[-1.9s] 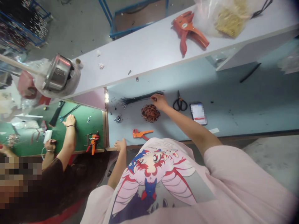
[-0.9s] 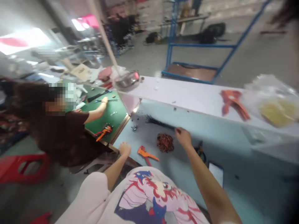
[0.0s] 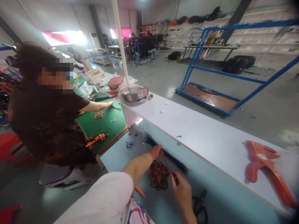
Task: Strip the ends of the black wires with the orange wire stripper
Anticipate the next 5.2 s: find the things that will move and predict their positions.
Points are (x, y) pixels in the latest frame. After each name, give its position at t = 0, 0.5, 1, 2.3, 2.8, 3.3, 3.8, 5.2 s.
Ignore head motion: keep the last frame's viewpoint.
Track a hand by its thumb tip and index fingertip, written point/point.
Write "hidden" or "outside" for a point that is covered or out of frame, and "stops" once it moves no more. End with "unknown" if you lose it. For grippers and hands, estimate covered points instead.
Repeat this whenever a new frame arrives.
single black wire: (168, 167) (173, 162) (172, 173) (137, 173) (146, 165) (148, 197) (146, 202) (155, 203)
right hand: (172, 174)/(171, 172) (185, 173)/(184, 171) (181, 189)/(179, 186) (174, 164)/(177, 159) (176, 168)/(180, 163) (177, 199)/(170, 197) (187, 213)/(184, 207) (177, 208)/(177, 202)

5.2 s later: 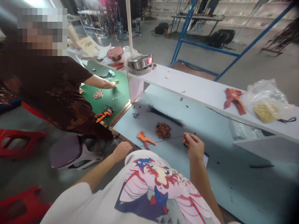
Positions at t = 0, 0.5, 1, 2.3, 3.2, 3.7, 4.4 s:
orange wire stripper: (143, 139) (143, 139) (143, 139) (180, 140) (174, 139) (168, 145) (180, 144)
single black wire: (169, 139) (153, 142) (155, 143) (163, 132) (158, 139) (157, 134) (161, 136)
left hand: (130, 150)/(132, 151) (148, 141)/(152, 140) (153, 144)/(155, 145) (164, 134)/(162, 134) (157, 142)/(156, 141) (157, 136)/(155, 135) (161, 137)/(162, 136)
right hand: (185, 135)/(184, 134) (157, 142)/(156, 143) (157, 143)/(156, 145) (171, 150)/(170, 144) (166, 150)/(168, 145) (167, 159)/(164, 145) (180, 156)/(170, 150)

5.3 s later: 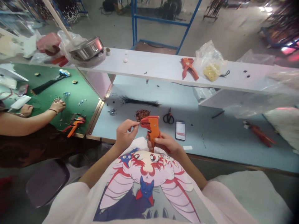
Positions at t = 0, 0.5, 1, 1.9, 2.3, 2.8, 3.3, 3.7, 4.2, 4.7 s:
orange wire stripper: (154, 128) (151, 129) (147, 128) (141, 126) (138, 121) (145, 118) (145, 110) (160, 110) (150, 112) hidden
single black wire: (138, 125) (136, 125) (133, 124) (127, 121) (126, 120) (123, 118) (130, 122) (116, 121) (118, 122) (122, 122)
left hand: (138, 126)/(140, 125) (136, 126)/(139, 126) (132, 125)/(135, 126) (127, 123)/(129, 123) (125, 120)/(127, 121) (125, 117)/(127, 118) (129, 122)/(130, 124) (117, 122)/(118, 123) (118, 124)/(118, 123) (122, 123)/(124, 123)
right hand: (155, 140)/(148, 138) (152, 140)/(146, 139) (147, 137)/(143, 138) (136, 140)/(137, 138) (134, 133)/(138, 136) (141, 123)/(141, 122) (133, 118)/(137, 116) (150, 115)/(154, 114) (147, 119)/(150, 116) unknown

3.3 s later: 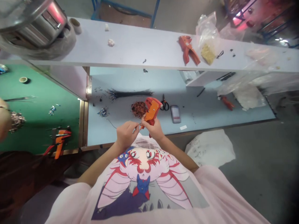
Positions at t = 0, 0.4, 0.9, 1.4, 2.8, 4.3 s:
orange wire stripper: (152, 109) (163, 103) (148, 105) hidden (149, 128) (148, 128)
single black wire: (138, 126) (120, 128) (124, 129) (128, 128) (132, 125) (132, 127)
left hand: (137, 126)/(138, 127) (121, 129)/(122, 129) (124, 131)/(124, 130) (130, 130)/(131, 128) (132, 127)/(132, 126) (132, 129)/(133, 128)
right hand: (141, 122)/(144, 117) (153, 110)/(156, 107) (147, 113)/(148, 108) unknown

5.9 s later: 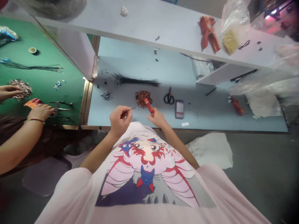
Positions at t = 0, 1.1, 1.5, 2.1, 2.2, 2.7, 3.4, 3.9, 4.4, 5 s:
orange wire stripper: (149, 107) (143, 118) (143, 118) (143, 118) (143, 118) (144, 117) hidden (146, 105) (145, 102) (145, 100)
single black wire: (132, 109) (138, 116) (135, 117) (129, 112) (128, 111) (130, 104) (131, 106) (139, 110) stops
left hand: (131, 111)/(131, 112) (136, 118)/(137, 118) (133, 117)/(134, 119) (128, 114)/(129, 115) (127, 114)/(128, 114) (128, 107)/(129, 107) (130, 109)/(130, 108) (139, 113)/(140, 112) (141, 114)/(143, 113) (142, 114)/(143, 113)
right hand: (148, 117)/(149, 112) (146, 116)/(142, 116) (158, 111)/(156, 113) (149, 103)/(150, 105) (148, 101)/(149, 103) (149, 125)/(150, 119) (152, 110)/(142, 111) (152, 112)/(141, 120) (152, 113)/(145, 122) (153, 112)/(146, 123)

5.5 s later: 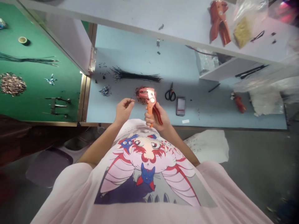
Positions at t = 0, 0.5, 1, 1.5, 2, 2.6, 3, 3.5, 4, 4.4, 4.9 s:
orange wire stripper: (150, 101) (159, 103) (158, 105) (151, 105) (152, 100) (140, 115) (133, 115) stops
single black wire: (133, 101) (128, 103) (119, 106) (119, 100) (131, 110) (117, 109) (111, 111) (116, 106) (114, 109) (129, 100) (140, 111)
left hand: (134, 102)/(135, 101) (131, 86)/(132, 85) (118, 86)/(120, 86) (125, 98)/(127, 97) (132, 99)/(136, 98) (115, 88)/(119, 87) (109, 95)/(113, 93) (117, 89)/(120, 89) (115, 92)/(118, 92) (132, 99)/(134, 98) (142, 114)/(145, 114)
right hand: (156, 103)/(148, 109) (160, 104)/(153, 108) (158, 107)/(153, 110) (149, 111)/(149, 112) (147, 111)/(149, 107) (144, 121)/(144, 114) (136, 115)/(132, 109) (135, 110)/(132, 107) (140, 111)/(140, 108) (142, 107)/(140, 104) (145, 111)/(144, 111)

